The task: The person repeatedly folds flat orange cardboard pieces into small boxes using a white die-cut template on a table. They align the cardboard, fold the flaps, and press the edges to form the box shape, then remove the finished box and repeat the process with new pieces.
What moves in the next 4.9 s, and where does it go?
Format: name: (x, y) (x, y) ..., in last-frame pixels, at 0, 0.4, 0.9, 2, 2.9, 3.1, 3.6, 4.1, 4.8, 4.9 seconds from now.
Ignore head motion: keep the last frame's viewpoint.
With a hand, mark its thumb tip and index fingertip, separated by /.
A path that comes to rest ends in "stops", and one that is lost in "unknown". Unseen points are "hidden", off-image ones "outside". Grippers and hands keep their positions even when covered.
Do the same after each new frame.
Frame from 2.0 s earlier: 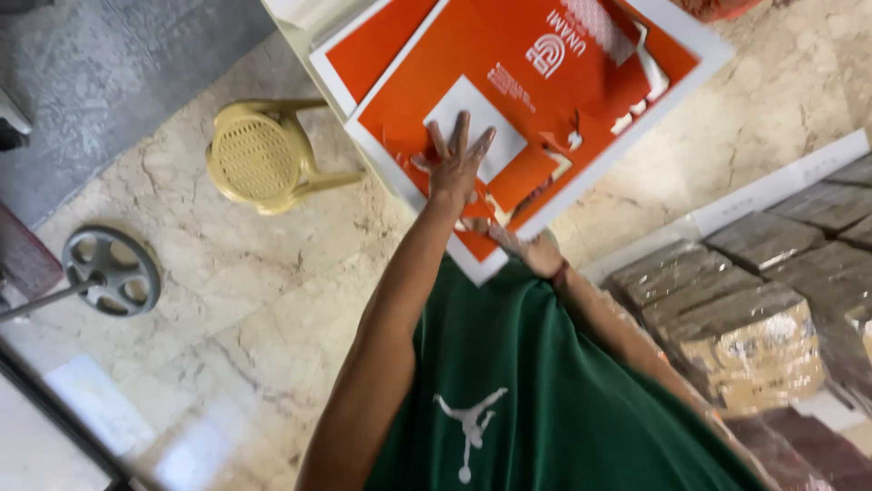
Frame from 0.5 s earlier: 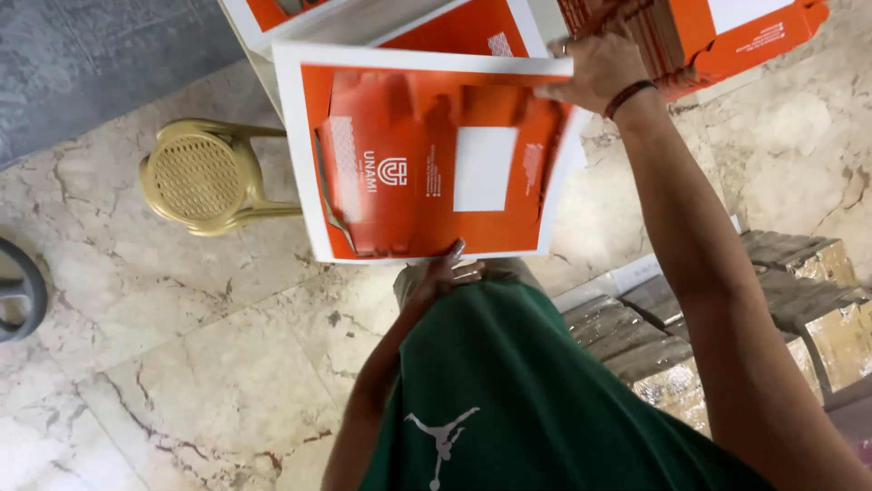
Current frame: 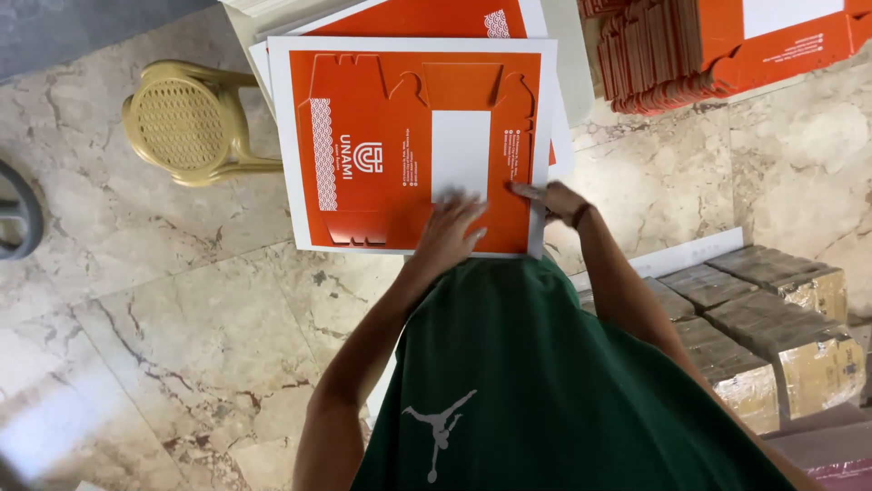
orange die-cut sheet with white border (outer frame): (413, 146) (403, 118) (409, 120) (419, 119) (423, 121) (427, 120) (422, 120) (424, 114) (421, 104) (421, 107)
left hand: (487, 229)/(489, 202) (504, 173)/(511, 141) (505, 151)/(507, 121) (469, 194)/(471, 128) (449, 192)/(443, 116) (444, 179)/(446, 118) (435, 179)/(446, 120) (439, 174)/(453, 126) (356, 195)/(318, 205) (353, 195)/(325, 204)
right hand: (508, 185)/(530, 191) (518, 157)/(546, 157) (524, 143)/(534, 155) (488, 183)/(483, 186) (460, 191)/(479, 223) (461, 192)/(475, 222) (458, 184)/(455, 197) (465, 202)/(467, 205) (542, 107)/(571, 99) (538, 112)/(567, 102)

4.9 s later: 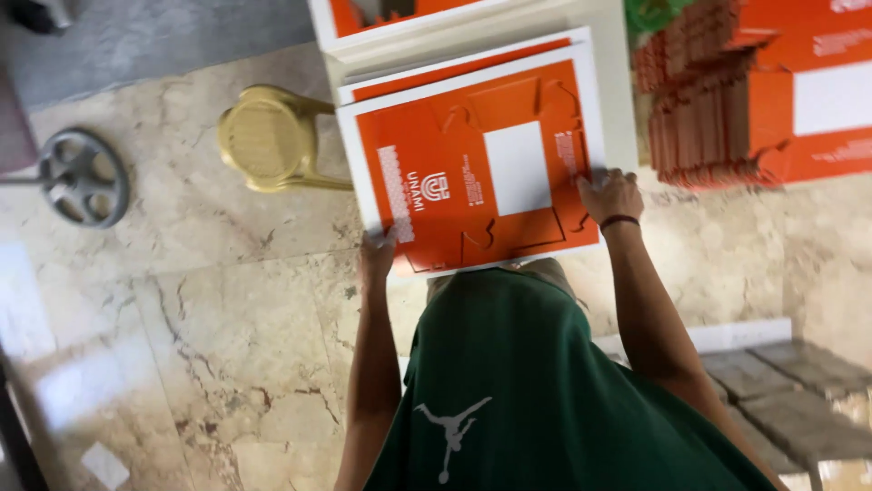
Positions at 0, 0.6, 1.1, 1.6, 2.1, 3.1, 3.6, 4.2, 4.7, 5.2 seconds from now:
orange die-cut sheet with white border (outer frame): (473, 161) (478, 166) (475, 166) (476, 157) (468, 112) outside outside outside stops
flat orange box blanks: hidden hidden hidden (475, 171) (475, 171) (475, 171) (475, 171) (480, 169) (490, 199) (486, 157)
left hand: (398, 227)/(371, 230) (392, 225)/(357, 236) (390, 216)/(358, 208) (368, 219)/(336, 203) (355, 174)/(316, 159) outside (376, 48)/(375, 31) (421, 192)/(375, 178) (410, 206)/(403, 207) (370, 174)/(349, 130)
right hand: (578, 181)/(607, 176) (588, 210)/(612, 203) (578, 155)/(607, 168) (593, 144)/(617, 133) (610, 98)/(641, 77) outside (532, 8)/outside (549, 171)/(575, 134) (575, 174)/(587, 162) (604, 143)/(581, 124)

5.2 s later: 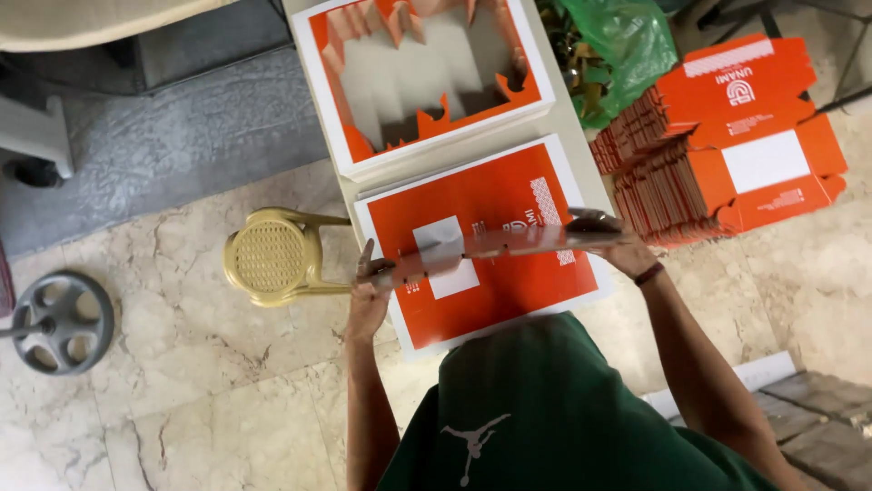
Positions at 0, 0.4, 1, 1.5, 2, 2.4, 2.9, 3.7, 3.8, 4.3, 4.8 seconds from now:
flat orange box blanks: (493, 248) (483, 230) (799, 104) (742, 129) (736, 136) stops
left hand: (395, 278)/(374, 242) (393, 264)/(390, 250) (815, 10)/outside (482, 298)/(448, 280) (406, 283)/(379, 278) (383, 218)/(362, 200) (382, 215)/(372, 203) (381, 214)/(372, 201) (381, 214)/(371, 199) (385, 213)/(374, 197) (377, 208)/(373, 198)
right hand: (598, 224)/(572, 211) (593, 241)/(589, 228) (811, 208)/(812, 198) (806, 172)/(796, 191) (640, 252)/(634, 258) (601, 282)/(611, 279) (602, 285)/(615, 286) (602, 286)/(614, 285) (602, 285)/(613, 284) (599, 284)/(612, 283) (594, 282)/(608, 281)

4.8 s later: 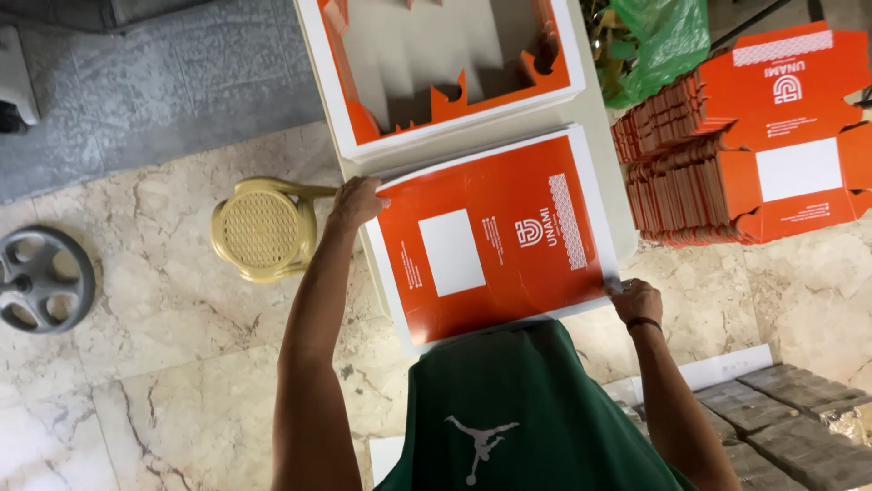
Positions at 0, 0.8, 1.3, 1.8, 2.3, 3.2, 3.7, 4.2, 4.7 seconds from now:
orange UNAMI sheet with white border: (488, 239) (491, 237) (493, 249) (495, 249) (501, 259) (489, 255) (496, 256) (492, 257) (492, 237)
left hand: (385, 198)/(380, 185) (380, 229)/(368, 226) (412, 288)/(390, 281) (436, 360)/(423, 340) (415, 355)/(402, 347) (574, 276)/(542, 224) (534, 266)/(560, 220) (532, 271)/(548, 230) (515, 301)/(546, 257)
right hand: (607, 287)/(621, 286) (603, 286)/(620, 287) (605, 285)/(621, 285) (623, 288)/(632, 278) (607, 292)/(603, 294) (600, 299)/(616, 318) (568, 154)/(578, 182) (549, 191)/(569, 207) (644, 309)/(622, 317)

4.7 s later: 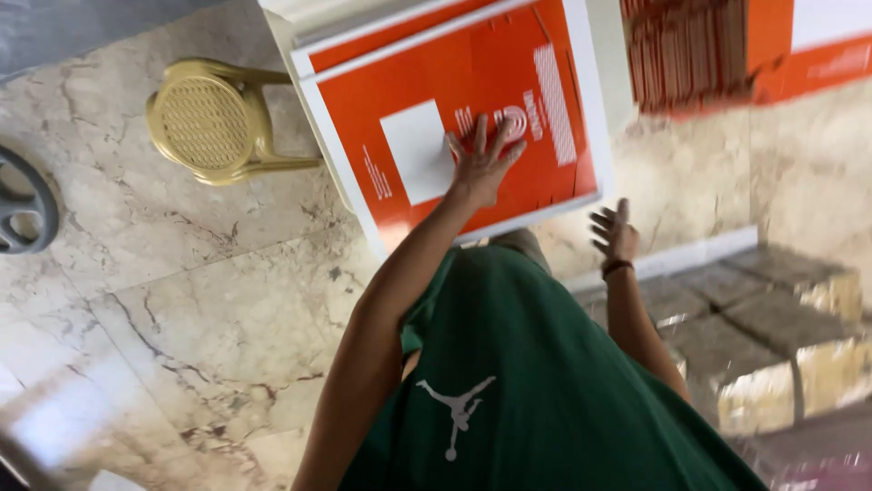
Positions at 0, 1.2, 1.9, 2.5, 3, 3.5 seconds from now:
orange UNAMI sheet with white border: (456, 123) (474, 141) (477, 142) (487, 142) (483, 140) (487, 179)
left hand: (485, 196)/(519, 144) (440, 190)/(494, 156) (407, 223)/(446, 170) (411, 216)/(446, 160) (432, 111)/(405, 59) (436, 168)/(417, 140)
right hand: (624, 198)/(602, 209) (507, 230)/(508, 245) (436, 246)/(450, 261) (435, 280)/(443, 283) (441, 256)/(449, 258) (504, 266)/(513, 266)

